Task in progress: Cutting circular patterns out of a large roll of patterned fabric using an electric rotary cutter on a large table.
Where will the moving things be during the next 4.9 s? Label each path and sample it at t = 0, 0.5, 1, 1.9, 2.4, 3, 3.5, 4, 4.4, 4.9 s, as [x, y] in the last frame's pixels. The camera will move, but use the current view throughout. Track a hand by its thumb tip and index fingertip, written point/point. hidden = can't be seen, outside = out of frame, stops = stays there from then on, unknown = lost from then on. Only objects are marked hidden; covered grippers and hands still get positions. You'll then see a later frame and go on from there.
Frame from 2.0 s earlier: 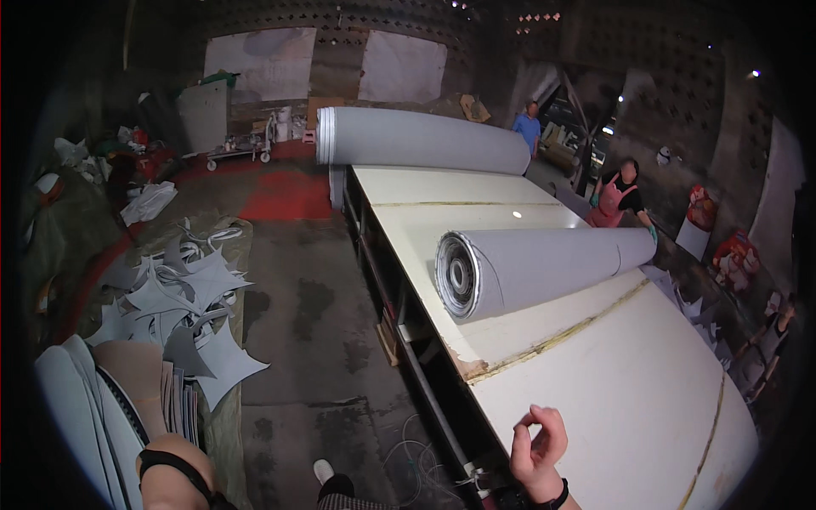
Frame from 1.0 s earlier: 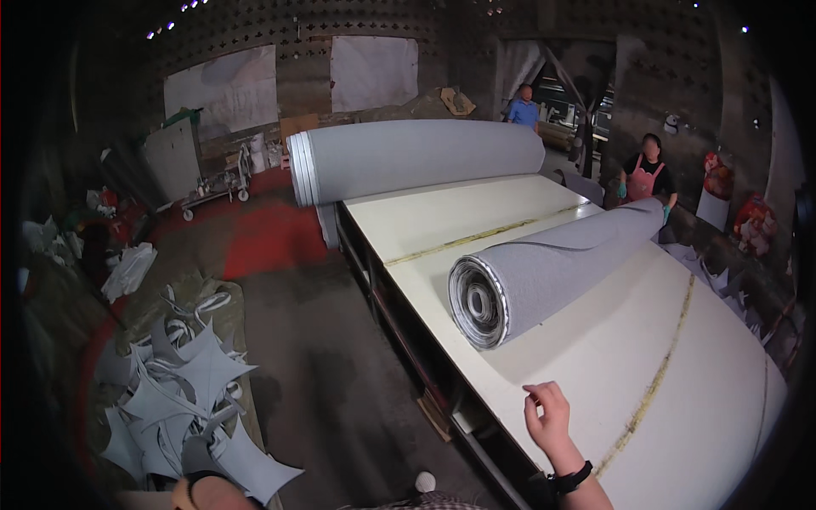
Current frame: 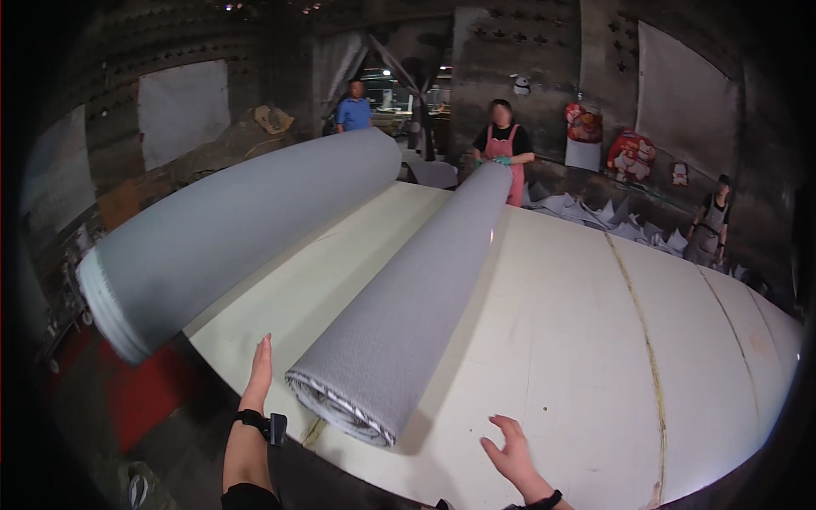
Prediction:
grey circle-patterned fabric roll: [414, 300] [455, 315] [546, 350] [655, 365] [655, 365] [655, 365] [655, 365] [612, 340] [606, 340] [653, 344]
left hand: [265, 347]/[264, 338] [369, 376]/[365, 365] [583, 469]/[599, 433] [660, 481]/[667, 460] [615, 498]/[600, 493] outside [511, 497]/[515, 496] [504, 479]/[506, 483] [478, 462]/[482, 464] [490, 420]/[487, 425]
right hand: [483, 441]/[493, 420] [551, 479]/[559, 470] outside [702, 502]/[706, 494] [712, 471]/[715, 464] [687, 480]/[680, 484] [667, 491]/[661, 493] [664, 479]/[662, 475] [672, 473]/[666, 472] [708, 440]/[705, 441]

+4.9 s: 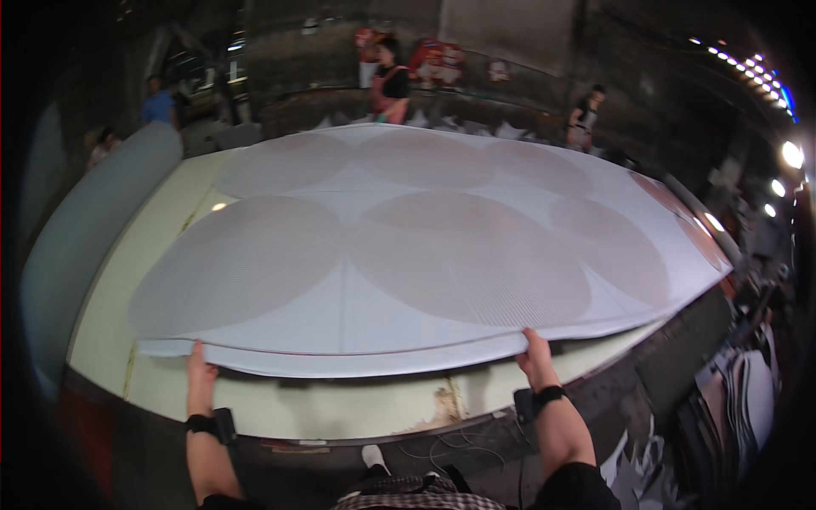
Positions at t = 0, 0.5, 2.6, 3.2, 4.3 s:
grey circle-patterned fabric roll: [408, 229] [467, 237] [386, 244] [393, 239] [439, 270]
left hand: [196, 338]/[204, 345] [236, 421]/[234, 415] [311, 432]/[322, 434] [315, 389]/[326, 403] [319, 437]/[324, 447]
right hand: [526, 330]/[523, 331] [515, 390]/[512, 391] [606, 352]/[595, 357] [613, 316]/[616, 312] [579, 381]/[582, 387]

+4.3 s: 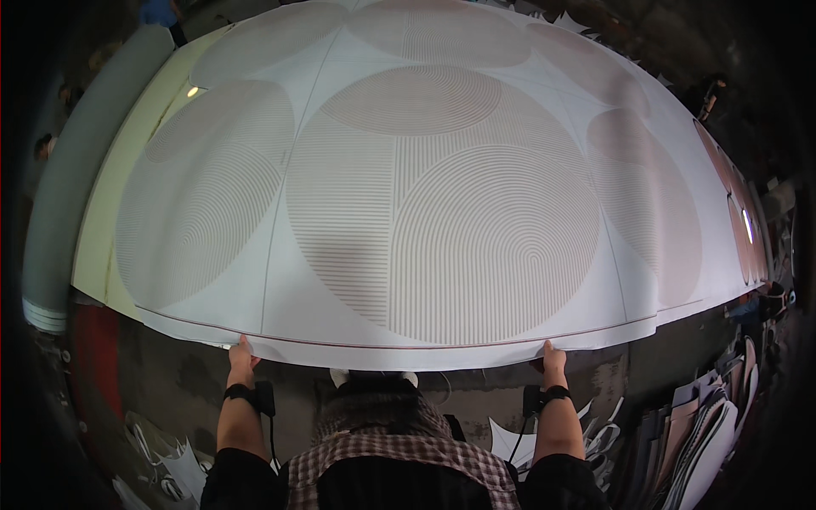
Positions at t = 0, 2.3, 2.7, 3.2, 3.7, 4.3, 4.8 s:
grey circle-patterned fabric roll: [408, 153] [305, 126] stops
yellow electric rotary cutter: hidden hidden hidden [540, 381] [473, 423] [326, 420] [244, 413]
left hand: [241, 332]/[248, 342] [422, 355]/[420, 332] [425, 352]/[426, 327] [433, 348]/[435, 327] [136, 345]/[138, 338] [58, 384]/[55, 374] [256, 485]/[255, 478]
right hand: [545, 340]/[548, 347] [499, 378]/[494, 375] [512, 390]/[507, 388] [534, 389]/[529, 386] [479, 439]/[481, 429] [351, 445]/[353, 426] [276, 450]/[267, 415]

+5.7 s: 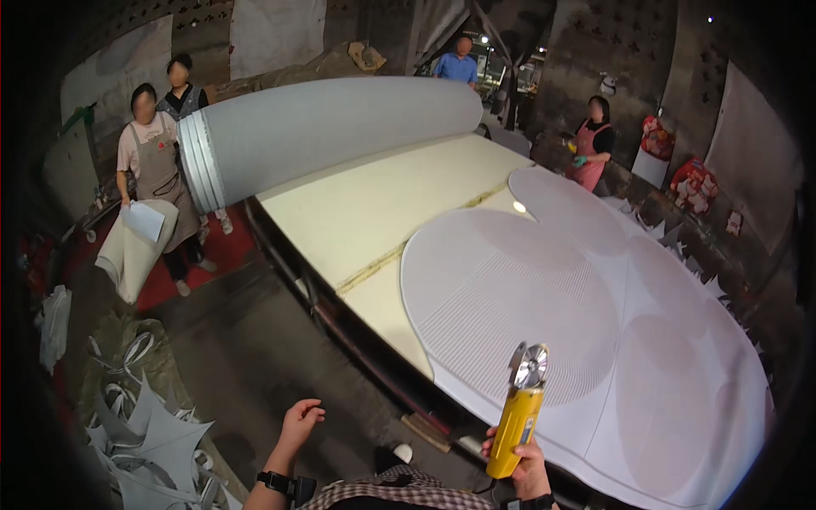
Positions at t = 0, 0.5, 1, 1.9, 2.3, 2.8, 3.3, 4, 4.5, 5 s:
yellow electric rotary cutter: [519, 414] [484, 343] [440, 335] [444, 357] [389, 336] [372, 335] [368, 354] [367, 352] [378, 348] [392, 358]
left hand: [315, 410]/[318, 404] [335, 331]/[339, 329] [342, 279]/[348, 280] [374, 277]/[381, 280] [367, 273]/[372, 275] [381, 260]/[386, 267] [393, 259]/[397, 269] [403, 258]/[402, 265] [398, 261]/[398, 268] [380, 256]/[385, 266]
right hand: [518, 445]/[501, 420] [484, 365]/[471, 354] [428, 350]/[430, 345] [422, 371]/[434, 368] [376, 331]/[393, 341] [356, 326]/[369, 342] [361, 344]/[366, 361] [364, 335]/[365, 361] [380, 337]/[377, 350] [394, 347]/[392, 358]

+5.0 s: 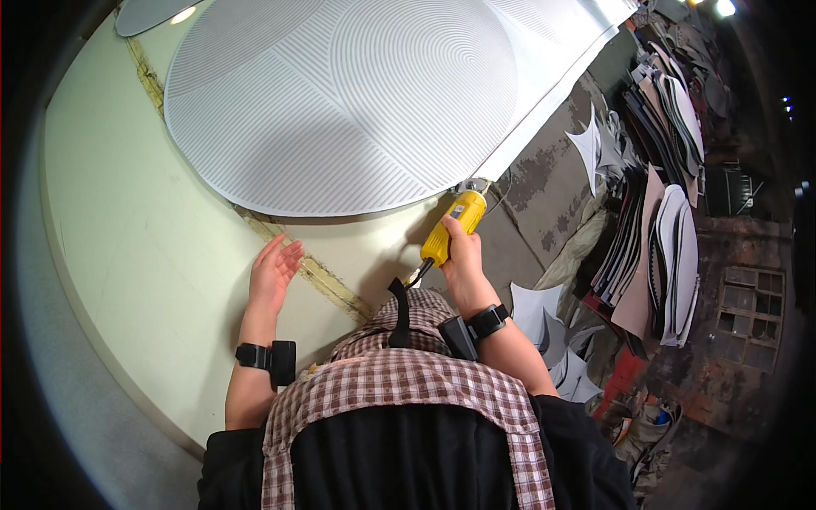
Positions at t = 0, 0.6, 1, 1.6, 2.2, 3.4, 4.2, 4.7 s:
yellow electric rotary cutter: [459, 221] [480, 195] [500, 172] [516, 137] [527, 106] [512, 54] stops
left hand: [277, 245]/[284, 235] [272, 278]/[275, 267] [296, 291]/[294, 280] [363, 296]/[347, 288] [337, 258]/[320, 250] [356, 255]/[336, 254] [342, 242]/[323, 241] [346, 245]/[325, 245]
right hand: [448, 218]/[450, 221] [469, 193]/[469, 195] [489, 171]/[493, 177] [511, 140]/[514, 141] [521, 110]/[525, 112] [509, 59]/[513, 60] stops

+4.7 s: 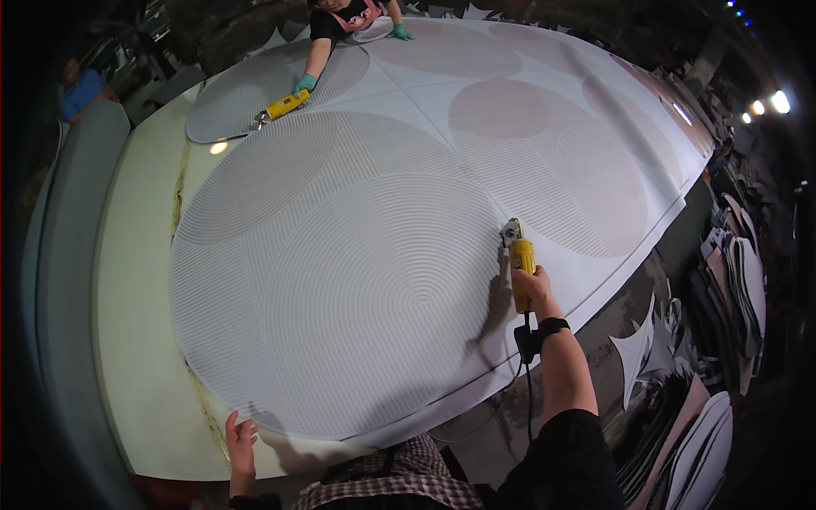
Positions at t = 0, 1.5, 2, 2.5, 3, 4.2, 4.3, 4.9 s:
yellow electric rotary cutter: [520, 261] [519, 237] [515, 231] [513, 217] [502, 192] [437, 131] [436, 130] [399, 116]
left hand: [245, 424]/[236, 413] [341, 391]/[332, 366] [356, 308]/[347, 286] [358, 307]/[348, 283] [358, 306]/[349, 283] [363, 319]/[355, 298] [363, 320]/[356, 300] [358, 307]/[350, 289]
right hand: [514, 272]/[522, 269] [516, 250]/[527, 244] [513, 245]/[521, 238] [511, 231]/[519, 223] [503, 206]/[510, 194] [447, 143]/[449, 126] [446, 142]/[447, 125] [409, 125]/[408, 112]

